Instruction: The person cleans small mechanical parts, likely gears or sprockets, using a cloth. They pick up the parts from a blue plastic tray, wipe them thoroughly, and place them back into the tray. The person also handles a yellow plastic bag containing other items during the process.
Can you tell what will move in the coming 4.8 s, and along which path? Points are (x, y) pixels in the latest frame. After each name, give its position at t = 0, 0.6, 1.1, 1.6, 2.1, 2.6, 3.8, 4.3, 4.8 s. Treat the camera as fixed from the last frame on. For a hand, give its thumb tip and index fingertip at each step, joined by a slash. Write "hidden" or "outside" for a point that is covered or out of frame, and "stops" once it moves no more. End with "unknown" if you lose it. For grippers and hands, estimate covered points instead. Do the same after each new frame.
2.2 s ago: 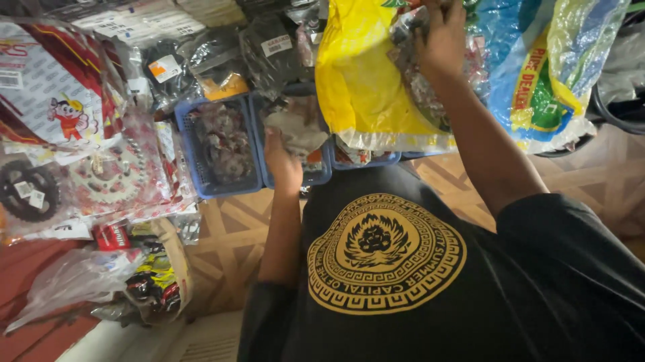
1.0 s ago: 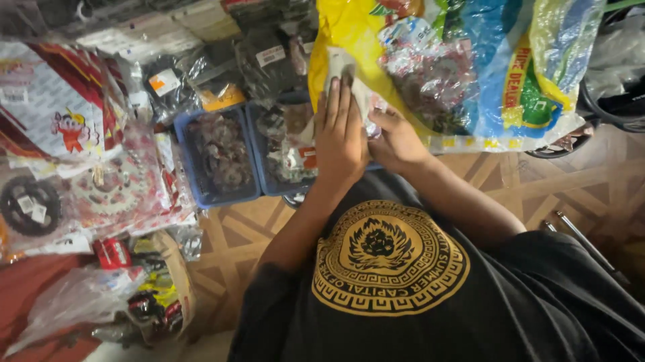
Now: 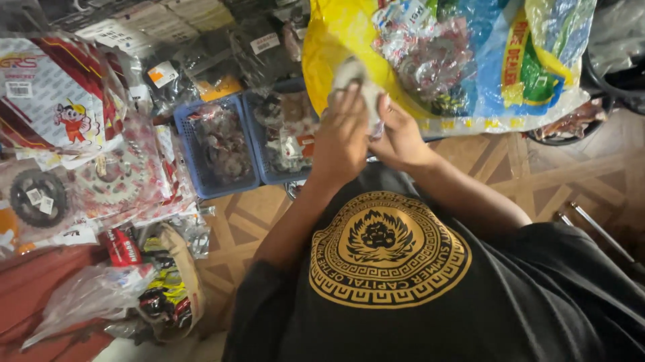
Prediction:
off-white wiping cloth: (355, 82) (377, 108) (377, 115) (344, 143) (337, 138) (365, 102) (330, 134) (293, 154) (280, 138)
small sprocket in red-and-white packet: (376, 123) (366, 102) hidden (337, 118) (349, 116) (354, 86) (301, 145) (293, 150) (316, 155)
left hand: (366, 126)/(363, 101) (375, 157)/(374, 138) (391, 182)/(379, 136) (346, 148)/(340, 136) (336, 129)/(335, 137) (368, 136)/(370, 112) (338, 141)/(339, 138) (296, 158)/(285, 146) (279, 153)/(276, 158)
right hand: (365, 118)/(363, 99) (404, 106)/(372, 124) (421, 85)/(363, 88) (374, 99)/(347, 103) (358, 134)/(368, 126) (384, 106)/(377, 110) (367, 124)/(365, 123) (336, 150)/(330, 138) (436, 72)/(438, 60)

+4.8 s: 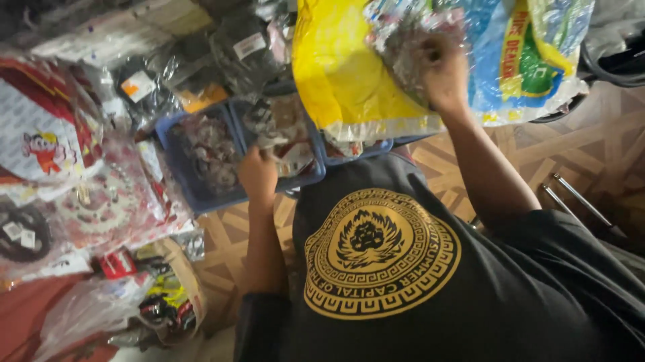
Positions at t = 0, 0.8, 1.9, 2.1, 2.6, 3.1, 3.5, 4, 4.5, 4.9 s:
off-white wiping cloth: (266, 136) (307, 124) (277, 116) (276, 133) (297, 126) (316, 76) (333, 81) (328, 88) (331, 101) (348, 102)
small sprocket in clear red-printed packet: (435, 42) (451, 25) (375, 84) (372, 87) (347, 98) (352, 101) (366, 104) (363, 110) (366, 117) (376, 119)
left hand: (267, 151)/(264, 156) (285, 122)/(302, 101) (262, 130)/(260, 112) (282, 137)/(279, 128) (274, 142)/(282, 144) (352, 116)/(327, 95) (365, 127)/(346, 109) (364, 141)/(345, 121) (373, 145)/(350, 124) (351, 145)/(347, 129)
right hand: (423, 57)/(423, 45) (483, 19)/(481, 17) (396, 79)/(373, 73) (400, 84)/(394, 89) (360, 89)/(335, 88) (363, 101)/(337, 107) (373, 109)/(378, 67) (389, 80)/(335, 82) (408, 78)/(334, 99) (413, 67)/(350, 89)

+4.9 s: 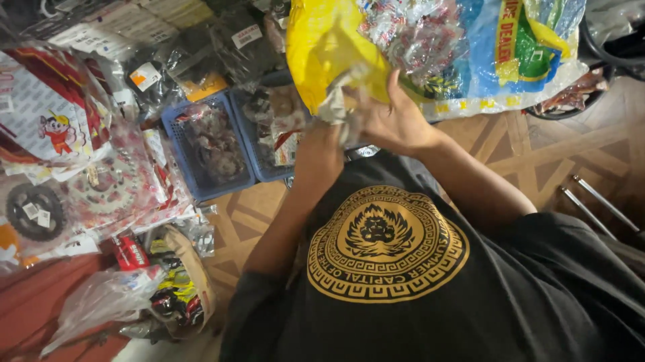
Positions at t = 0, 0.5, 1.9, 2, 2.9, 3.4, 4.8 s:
off-white wiping cloth: (341, 99) (318, 135) (337, 96) (314, 97) (280, 161) (276, 165) (353, 90)
small sprocket in clear red-printed packet: (363, 113) (348, 119) (344, 96) (328, 113) (286, 165) (287, 150) (281, 142)
left hand: (345, 140)/(340, 125) (342, 125)/(323, 127) (358, 135)/(343, 128) (350, 133)/(331, 121) (293, 164)/(286, 163) (283, 166)/(278, 173) (365, 102)/(358, 95)
right hand: (396, 61)/(336, 84) (350, 115)/(346, 115) (353, 111)/(361, 68) (344, 104)/(339, 93) (313, 161)/(299, 148) (298, 165)/(293, 151) (363, 94)/(360, 86)

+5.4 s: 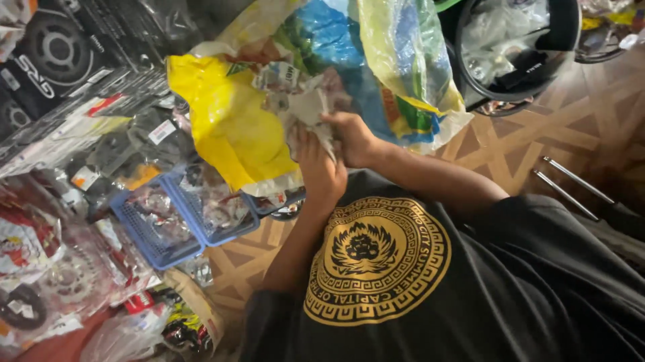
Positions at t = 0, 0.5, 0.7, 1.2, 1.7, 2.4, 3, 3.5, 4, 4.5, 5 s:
off-white wiping cloth: (310, 116) (308, 116) (331, 123) (319, 127) (309, 135) (292, 141) (271, 162) (270, 143) (238, 209) (231, 185) (225, 170)
small sprocket in clear red-printed packet: (329, 101) (322, 113) (324, 109) (317, 126) (309, 134) (302, 149) (279, 160) (264, 174) (239, 203) (225, 172) (203, 188)
left hand: (343, 148)/(324, 132) (349, 143)/(329, 132) (347, 158)/(325, 142) (333, 156)/(316, 141) (327, 163)/(314, 141) (339, 164)/(314, 141) (285, 159)/(271, 149) (289, 171)/(278, 146) (275, 212)/(249, 191) (263, 187)/(239, 179) (257, 177)/(231, 171)
right hand: (323, 112)/(321, 121) (338, 116)/(322, 129) (352, 97)/(319, 108) (352, 93)/(313, 109) (340, 106)/(311, 113) (320, 108)/(291, 134) (294, 160)/(301, 144) (274, 152)/(273, 160) (260, 193)/(254, 192) (237, 173)/(231, 165) (305, 95)/(294, 84)

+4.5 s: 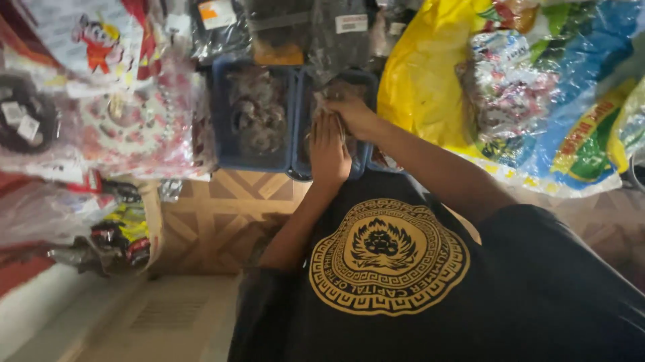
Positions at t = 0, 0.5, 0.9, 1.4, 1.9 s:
off-white wiping cloth: (321, 116) (318, 98) (354, 100) (431, 92) (434, 77)
small sprocket in clear red-printed packet: (331, 101) (346, 104) stops
small sprocket in clear plastic packet: hidden hidden (476, 59) (454, 100) (458, 118)
left hand: (345, 136)/(335, 116) (343, 123)/(323, 102) (348, 122)/(352, 113) (432, 120)/(434, 90) (437, 135)/(450, 99)
right hand: (325, 108)/(321, 96) (462, 79)/(460, 61) (455, 91)/(460, 73) (453, 102)/(461, 95) (468, 109)/(446, 92)

